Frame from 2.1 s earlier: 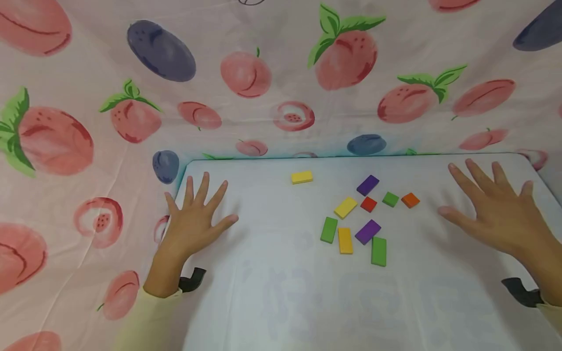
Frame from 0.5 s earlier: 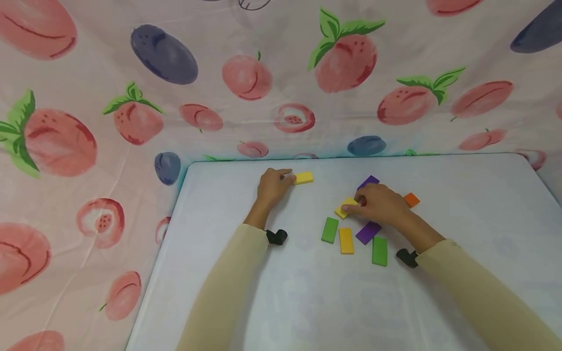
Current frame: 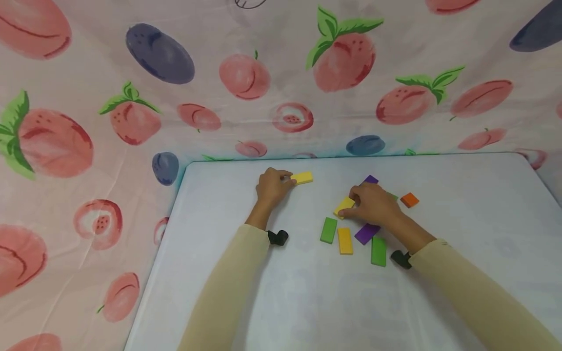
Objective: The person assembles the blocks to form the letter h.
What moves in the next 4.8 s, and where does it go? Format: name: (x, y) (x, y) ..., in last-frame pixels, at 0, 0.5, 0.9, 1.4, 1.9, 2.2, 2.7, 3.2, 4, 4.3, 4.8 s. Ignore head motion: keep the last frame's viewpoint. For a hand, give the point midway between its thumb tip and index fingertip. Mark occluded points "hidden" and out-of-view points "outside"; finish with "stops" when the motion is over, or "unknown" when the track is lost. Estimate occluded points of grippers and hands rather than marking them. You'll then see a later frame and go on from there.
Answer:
pale yellow rectangular block: (302, 178) (297, 186) (286, 206) (285, 238) (290, 245) stops
pale yellow rectangular block: (344, 207) (340, 207) (336, 199) (315, 200) (296, 211) (298, 219) (296, 221) stops
left hand: (295, 178) (290, 191) (287, 202) (288, 234) (291, 242) (293, 245) (293, 249) (292, 247) (290, 245) (290, 243) (292, 233)
right hand: (346, 208) (341, 207) (338, 194) (317, 194) (300, 207) (302, 214) (299, 216) (298, 218) (298, 220) stops

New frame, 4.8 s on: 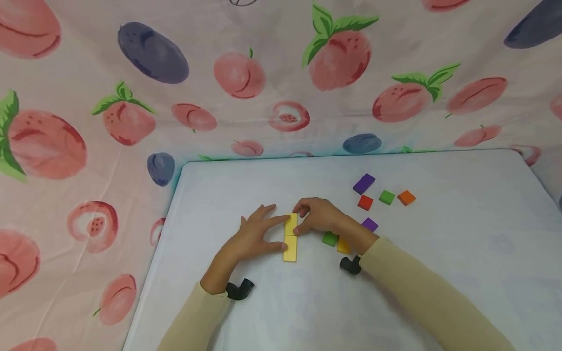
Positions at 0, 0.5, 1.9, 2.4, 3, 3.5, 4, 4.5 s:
right hand: (295, 222) (294, 227) (293, 226) (313, 209) (336, 219) (333, 227) (330, 228) (328, 229)

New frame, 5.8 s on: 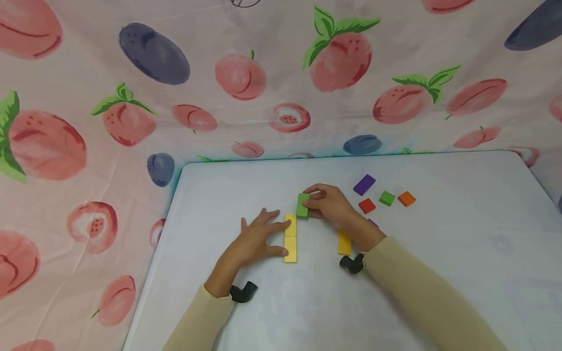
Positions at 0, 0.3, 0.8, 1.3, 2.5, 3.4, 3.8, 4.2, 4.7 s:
green rectangular block: (303, 205) (298, 204) (293, 199) stops

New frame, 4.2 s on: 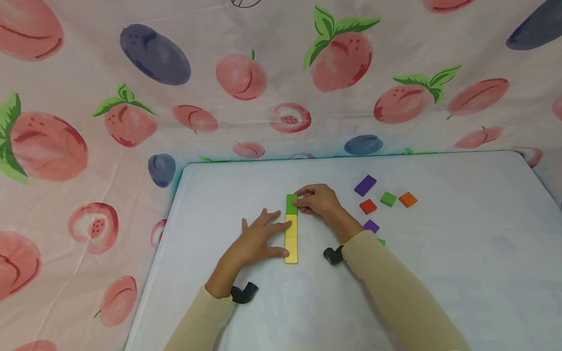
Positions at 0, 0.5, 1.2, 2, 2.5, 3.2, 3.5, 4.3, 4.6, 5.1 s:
golden yellow rectangular block: (345, 244) (345, 244) (345, 244) (345, 244) (345, 244) (345, 244) (346, 243) (347, 239) (346, 236) (345, 229)
right hand: (295, 198) (295, 198) (297, 196) (316, 200) (333, 218) (346, 237) (347, 239) (347, 239) (346, 235) (343, 224)

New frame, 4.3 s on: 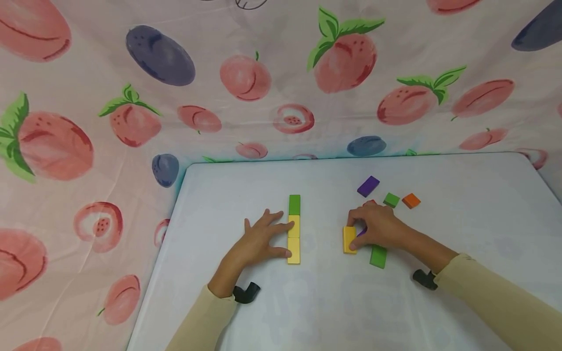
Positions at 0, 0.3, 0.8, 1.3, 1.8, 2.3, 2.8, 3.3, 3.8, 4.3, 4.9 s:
golden yellow rectangular block: (350, 240) (349, 237) (348, 230) (338, 214) (326, 205) (318, 200) (311, 191) (304, 187) (299, 182) stops
right hand: (350, 240) (349, 236) (346, 225) (336, 206) (326, 198) (318, 193) (312, 186) (307, 181) (303, 177) stops

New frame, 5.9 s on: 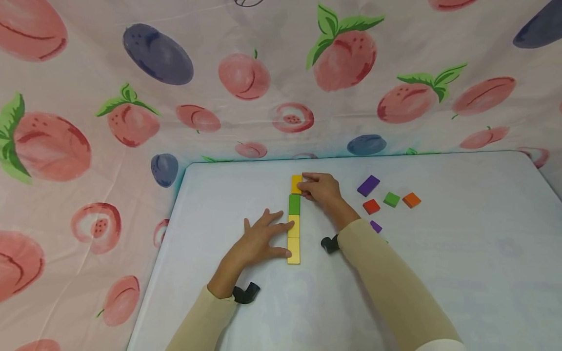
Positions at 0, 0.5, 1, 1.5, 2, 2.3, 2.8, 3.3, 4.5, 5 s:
right hand: (301, 179) (301, 181) (300, 181) (300, 181) (300, 181) (300, 182) (300, 182) (301, 182) (325, 171) (353, 170)

